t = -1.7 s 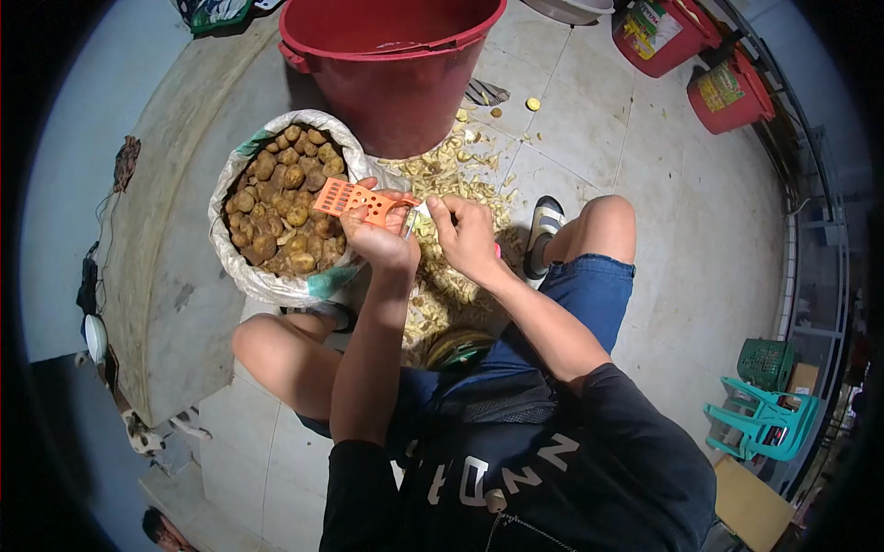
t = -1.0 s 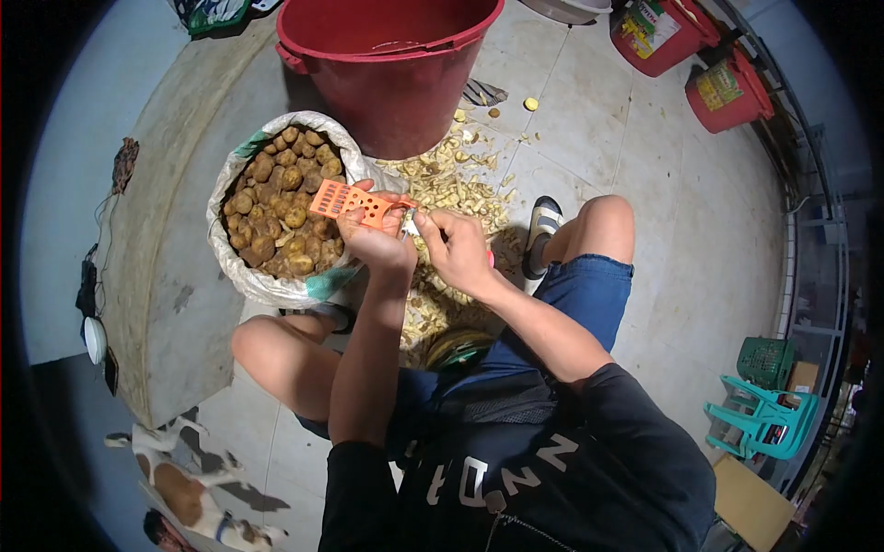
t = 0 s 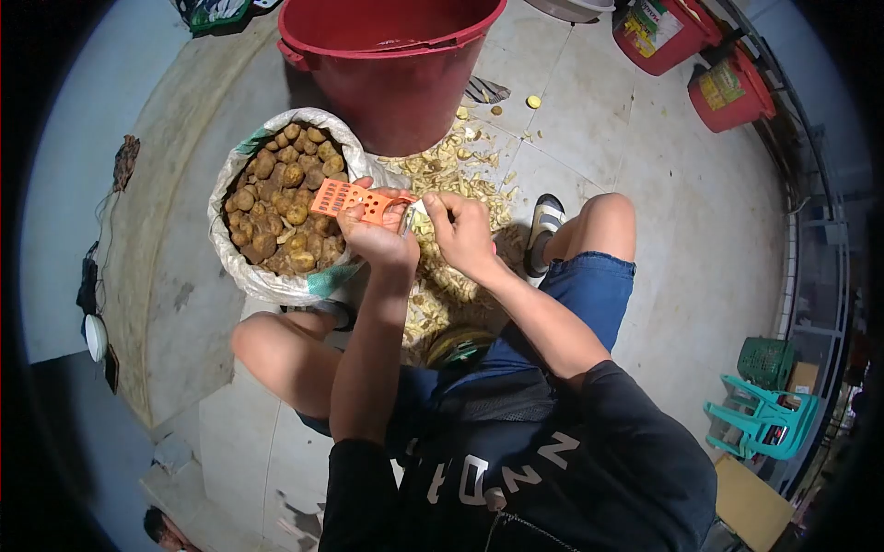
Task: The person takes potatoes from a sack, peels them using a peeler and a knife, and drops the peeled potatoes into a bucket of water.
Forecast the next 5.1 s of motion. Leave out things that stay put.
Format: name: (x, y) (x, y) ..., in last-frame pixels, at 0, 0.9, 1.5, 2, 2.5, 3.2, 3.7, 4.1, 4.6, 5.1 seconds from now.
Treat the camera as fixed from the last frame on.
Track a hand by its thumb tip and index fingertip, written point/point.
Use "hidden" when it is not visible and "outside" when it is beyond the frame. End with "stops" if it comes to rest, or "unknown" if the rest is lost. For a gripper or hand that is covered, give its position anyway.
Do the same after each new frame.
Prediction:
red-handled knife: (449, 224) (449, 221) (446, 232) (439, 240) (454, 220) (454, 225) (449, 235) (447, 240) (449, 232) (449, 227)
left hand: (351, 203)/(364, 178) (353, 204)/(363, 179) (352, 204)/(367, 183) (352, 202)/(368, 181) (361, 186)/(356, 178) (361, 195)/(374, 163) (363, 198)/(373, 165) (360, 201)/(369, 168) stops
right hand: (429, 199)/(438, 218) (428, 199)/(438, 217) (427, 206)/(440, 227) (417, 222)/(426, 237) (435, 197)/(446, 221) (433, 196)/(448, 222) (423, 216)/(436, 233) (424, 218)/(434, 234) (424, 213)/(434, 228) (425, 210)/(436, 228)

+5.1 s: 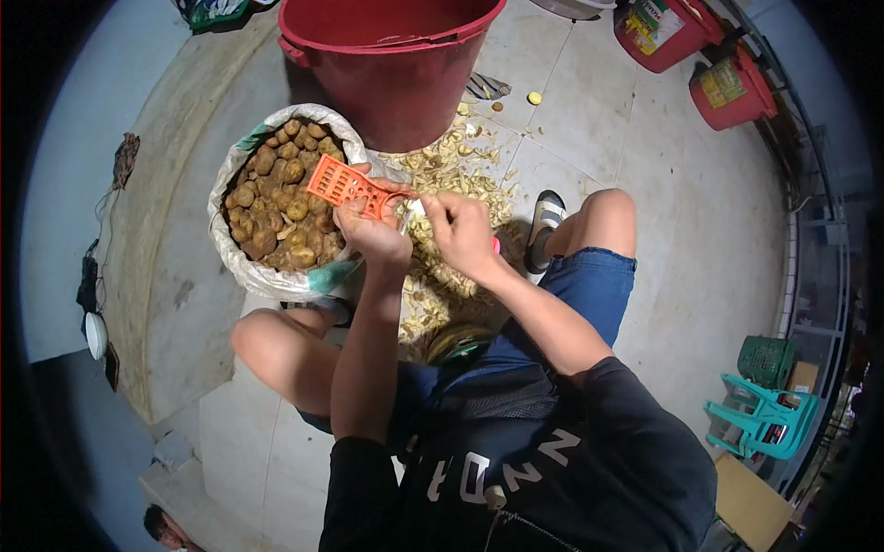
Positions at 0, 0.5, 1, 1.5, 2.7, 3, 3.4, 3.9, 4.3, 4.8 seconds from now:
orange plastic peeler: (356, 189) (350, 187) (379, 175) (448, 232) (460, 179) (457, 177) (456, 174) (456, 178) (447, 173) (451, 181)
red-handled knife: (449, 222) (495, 190) (522, 206) (462, 187) (469, 156) (465, 157) stops
left hand: (356, 196)/(365, 166) (346, 201)/(364, 159) (372, 188)/(395, 164) (450, 228)/(462, 238) (275, 117)/(271, 131) (295, 116)/(287, 132) (293, 131)/(291, 143) (299, 124)/(294, 132) (303, 142)/(307, 143) (303, 208)/(301, 171)
right hand: (426, 205)/(436, 223) (480, 162)/(487, 189) (520, 209)/(523, 206) (458, 218)/(454, 195) (467, 173)/(474, 157) (463, 171)/(472, 159) (462, 169)/(472, 157) (464, 174)/(470, 160) (454, 166)/(464, 156) (459, 174)/(468, 160)

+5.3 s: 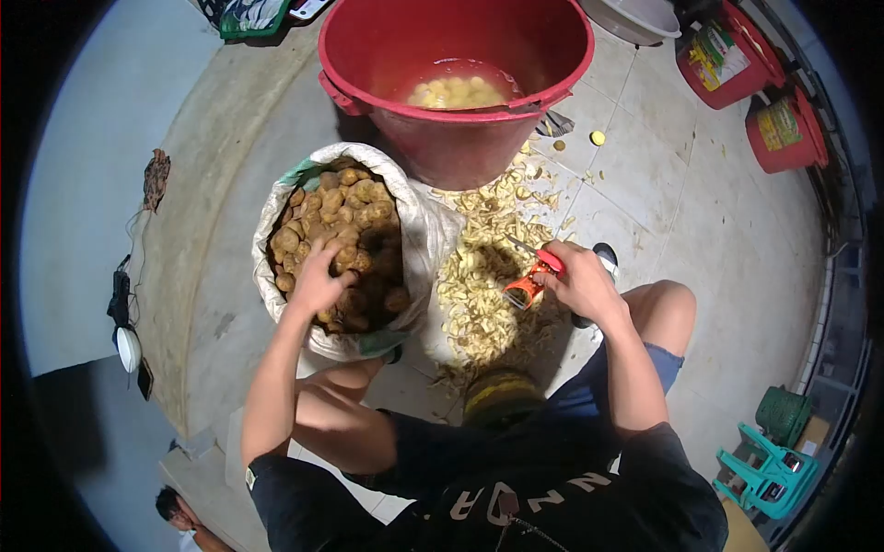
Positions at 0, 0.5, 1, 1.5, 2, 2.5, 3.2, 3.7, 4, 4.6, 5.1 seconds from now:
orange plastic peeler: (529, 283) (527, 269) (526, 281) (521, 286) (528, 289) (533, 300) (544, 321) (543, 320) (548, 323) (554, 298) (552, 287)
red-handled knife: (543, 255) (539, 246) (533, 255) (526, 259) (548, 260) (573, 276) (587, 291) (586, 288) (592, 293) (591, 271) (596, 264)
oval potato: hidden hidden hidden hidden (402, 236) (491, 324) (496, 340) (502, 347) (504, 349) (523, 345) (491, 327)
left hand: (350, 276)/(347, 242) (365, 185)/(356, 180) (365, 207)/(367, 186) (384, 193)/(373, 186) (385, 227)/(406, 216) (497, 342)/(496, 291) (497, 362)/(496, 307) (498, 370)/(500, 311) (496, 373)/(502, 316) (491, 338)/(506, 316) (466, 330)/(501, 297)
right hand: (542, 277)/(552, 260) (538, 267)/(546, 249) (535, 275)/(544, 258) (528, 279)/(538, 262) (535, 289)/(550, 264) (531, 306)/(543, 282) (537, 328)/(553, 297) (543, 318)/(561, 288) (539, 331)/(559, 298) (539, 311)/(561, 280) (549, 292)/(570, 264)

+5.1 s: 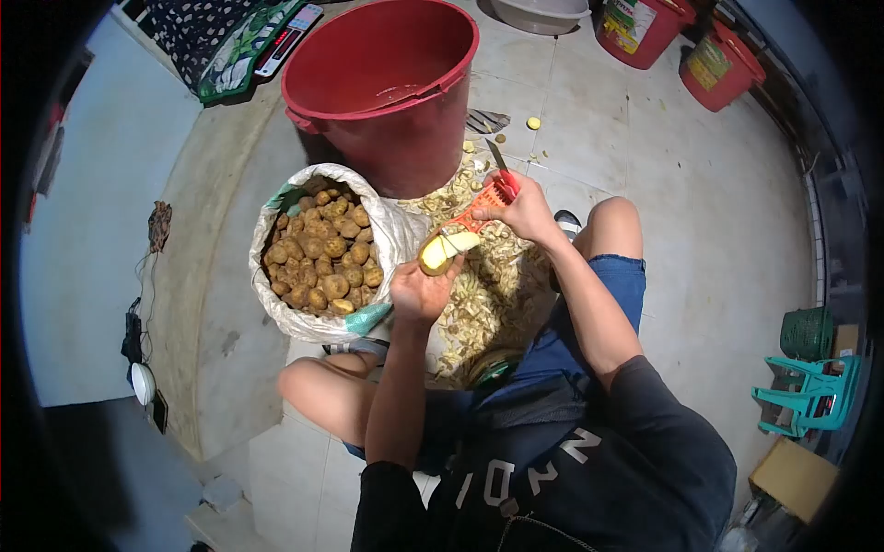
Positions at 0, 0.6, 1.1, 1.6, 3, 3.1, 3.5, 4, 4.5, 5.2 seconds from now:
orange plastic peeler: (479, 210) (468, 249) (459, 252) (481, 206) (478, 209) (478, 210) (473, 220) (470, 224) (470, 222) (481, 205)
red-handled knife: (508, 181) (466, 223) (468, 219) (506, 175) (505, 178) (510, 179) (498, 183) (499, 187) (500, 185) (511, 175)
oval potato: (438, 254) (416, 243) (410, 244) (437, 263) (430, 255) (427, 255) (437, 255) (435, 251) (435, 252) (431, 259)
left hand: (415, 258)/(441, 230) (406, 260)/(412, 228) (400, 262)/(405, 226) (430, 286)/(431, 240) (419, 274)/(425, 235) (412, 274)/(426, 235) (430, 273)/(435, 236) (426, 271)/(432, 234) (428, 267)/(431, 232) (428, 281)/(435, 239)
right hand: (477, 213)/(489, 188) (469, 247)/(473, 219) (468, 240)/(468, 216) (469, 211)/(481, 187) (467, 218)/(477, 192) (468, 215)/(478, 190) (464, 226)/(471, 197) (464, 224)/(472, 194) (466, 219)/(476, 191) (473, 213)/(482, 188)

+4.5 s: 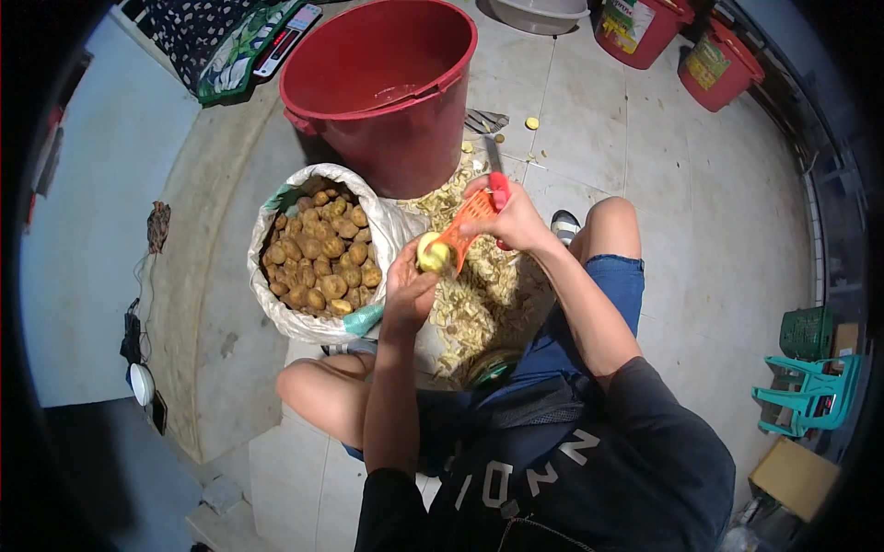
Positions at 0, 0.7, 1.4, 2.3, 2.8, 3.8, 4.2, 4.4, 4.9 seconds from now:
orange plastic peeler: (468, 222) (479, 205) (469, 221) (479, 203) (475, 211) (470, 215) (464, 229) (479, 214) (478, 202)
red-handled knife: (499, 185) (510, 175) (493, 186) (512, 173) (501, 177) (506, 180) (497, 191) (514, 176) (514, 171)
left hand: (426, 268)/(429, 233) (426, 281)/(433, 239) (432, 281)/(428, 233) (415, 282)/(419, 236) (427, 282)/(430, 238) (409, 271)/(423, 230) (426, 278)/(431, 237) (413, 286)/(428, 237) (415, 283)/(428, 237)
right hand: (464, 219)/(474, 191) (471, 213)/(480, 188) (460, 235)/(468, 206) (472, 210)/(483, 183) (466, 219)/(473, 190) (464, 217)/(474, 190) (460, 233)/(465, 196) (474, 216)/(480, 186) (471, 203)/(482, 175)

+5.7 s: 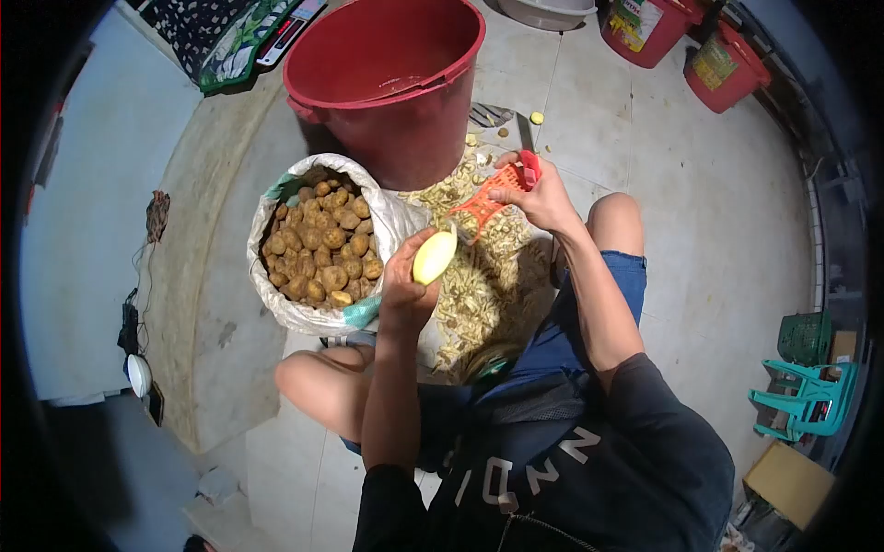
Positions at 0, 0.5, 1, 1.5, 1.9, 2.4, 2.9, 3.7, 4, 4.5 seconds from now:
orange plastic peeler: (490, 196) (456, 233) (458, 234) (466, 211) (463, 221) (453, 237) (458, 233) (517, 191) (508, 206) (486, 211)
red-handled knife: (529, 161) (488, 197) (490, 197) (499, 180) (491, 188) (481, 198) (479, 197) (549, 167) (539, 172) (507, 179)
oval potato: (434, 257) (416, 265) (422, 264) (404, 259) (423, 271) (423, 274) (428, 274) (316, 79) hidden hidden
left hand: (422, 287)/(431, 229) (401, 245)/(400, 242) (406, 243)/(396, 240) (389, 243)/(401, 247) (412, 249)/(411, 255) (414, 250)/(416, 260) (411, 249)/(412, 255) (309, 112)/(328, 109) (323, 227)/(316, 221) (320, 219)/(322, 215)
right hand: (490, 194)/(500, 170) (462, 230)/(466, 203) (452, 236)/(458, 205) (462, 210)/(473, 186) (454, 227)/(459, 202) (452, 232)/(457, 207) (453, 239)/(456, 211) (513, 183)/(523, 170) (512, 192)/(522, 175) (486, 203)/(501, 184)

